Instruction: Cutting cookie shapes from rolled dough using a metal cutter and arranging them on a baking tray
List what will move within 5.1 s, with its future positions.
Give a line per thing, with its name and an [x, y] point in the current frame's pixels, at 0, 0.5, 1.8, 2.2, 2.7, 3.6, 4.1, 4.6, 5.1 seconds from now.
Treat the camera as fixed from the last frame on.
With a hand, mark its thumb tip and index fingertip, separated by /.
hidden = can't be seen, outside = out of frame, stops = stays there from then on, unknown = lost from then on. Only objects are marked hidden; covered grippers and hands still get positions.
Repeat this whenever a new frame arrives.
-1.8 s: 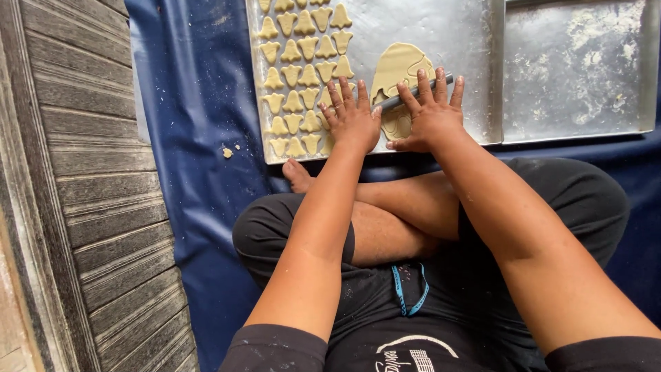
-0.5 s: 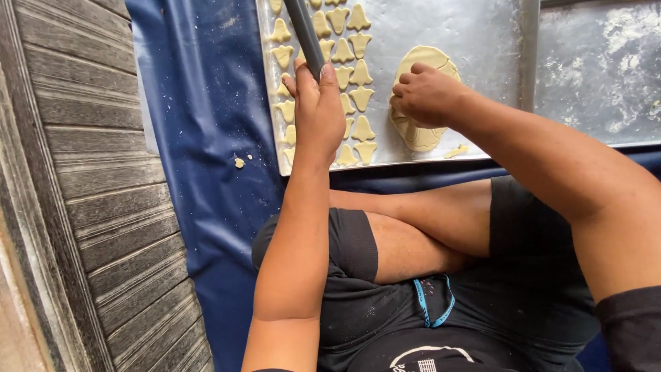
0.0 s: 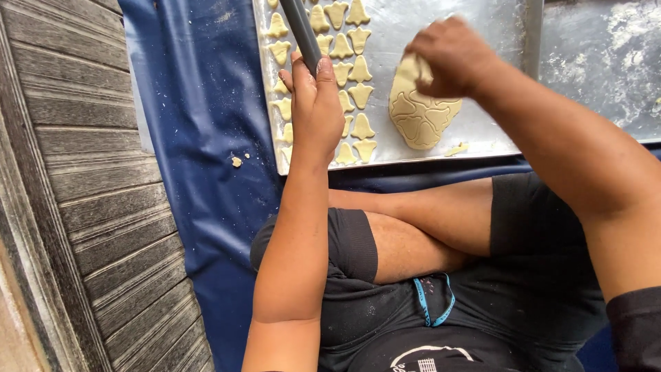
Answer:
bell-shaped metal cookie cutter: [418, 68] [420, 79] [417, 86] [406, 108] [410, 81] [399, 82] stops
left hand: [323, 67]/[324, 53] [322, 68]/[327, 57] [324, 70]/[328, 60] [323, 71]/[328, 60] [324, 74]/[328, 65] stops
right hand: [424, 77]/[411, 53] [421, 86]/[426, 65] [418, 96]/[423, 87] [420, 118]/[413, 82] [405, 110]/[397, 74] [423, 76]/[411, 45] [430, 74]/[419, 49] [408, 96]/[398, 67] [406, 99]/[399, 64]

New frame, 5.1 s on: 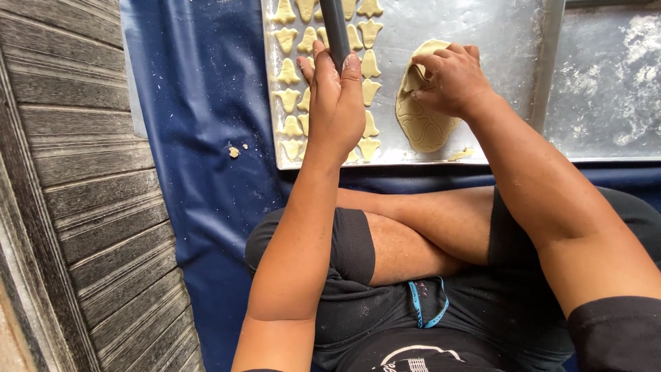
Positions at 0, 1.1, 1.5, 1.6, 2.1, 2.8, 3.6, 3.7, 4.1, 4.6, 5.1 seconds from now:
gray rolling pin: [334, 20] outside [378, 10] [400, 40] [413, 84] [415, 82] [413, 72] [414, 71] [414, 67] [416, 71] [416, 76]
left hand: [351, 63]/[355, 57] [356, 65]/[349, 41] [352, 79]/[344, 68] [364, 89]/[357, 78] [380, 99]/[379, 85] [391, 102]/[379, 60] [396, 76]/[375, 36] [396, 72]/[376, 31] [395, 56]/[377, 17] [394, 74]/[376, 35] [393, 87]/[379, 49]
right hand: [419, 97]/[415, 60] [362, 54]/[385, 7] [437, 19]/outside [449, 35]/outside [447, 79]/[448, 72] [427, 96]/[447, 47] [410, 93]/[441, 32] [409, 90]/[442, 29] [412, 58]/[446, 10] [427, 67]/[441, 33] [428, 84]/[442, 47]

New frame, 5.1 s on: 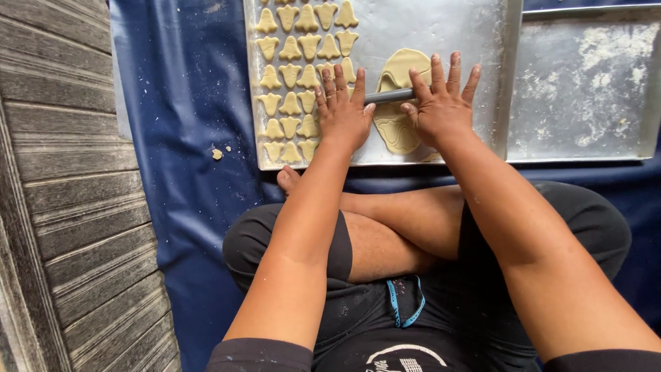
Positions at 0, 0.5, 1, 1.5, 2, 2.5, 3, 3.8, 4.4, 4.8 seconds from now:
gray rolling pin: [393, 95] [379, 38] [285, 38] [301, 35] [297, 37] [303, 41] [301, 42] [303, 44] [369, 48] [405, 93]
bell-shaped metal cookie cutter: [387, 85] [387, 85] [384, 93] [429, 73] [408, 90] [406, 89] [407, 89] [406, 85] [400, 79] [400, 79]
left hand: [371, 106]/[357, 70] [347, 81]/[335, 79] [312, 95]/[306, 84] [318, 77]/[324, 70] [316, 79]/[322, 70] [319, 80]/[327, 76] [318, 81]/[326, 75] [319, 81]/[326, 77] [343, 99]/[331, 93] [379, 105]/[376, 90]
right hand: [403, 103]/[415, 70] [427, 76]/[443, 45] [392, 95]/[387, 90] [424, 73]/[438, 60] [415, 106]/[410, 72] [414, 95]/[417, 61] [419, 98]/[420, 67] [396, 76]/[405, 42] [419, 42]/outside [437, 87]/[435, 77]

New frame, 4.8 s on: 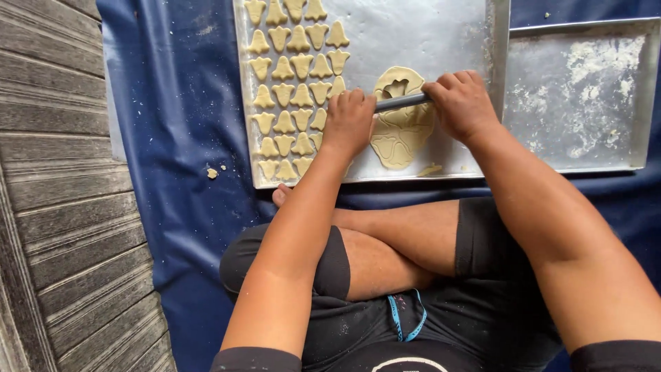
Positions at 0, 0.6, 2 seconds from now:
gray rolling pin: [398, 102] [397, 101] [394, 85]
left hand: [372, 115]/[369, 100] [380, 118]/[361, 80] [380, 95]/[362, 63]
right hand: [429, 95]/[426, 85] [403, 111]/[424, 66] [411, 80]/[420, 52]

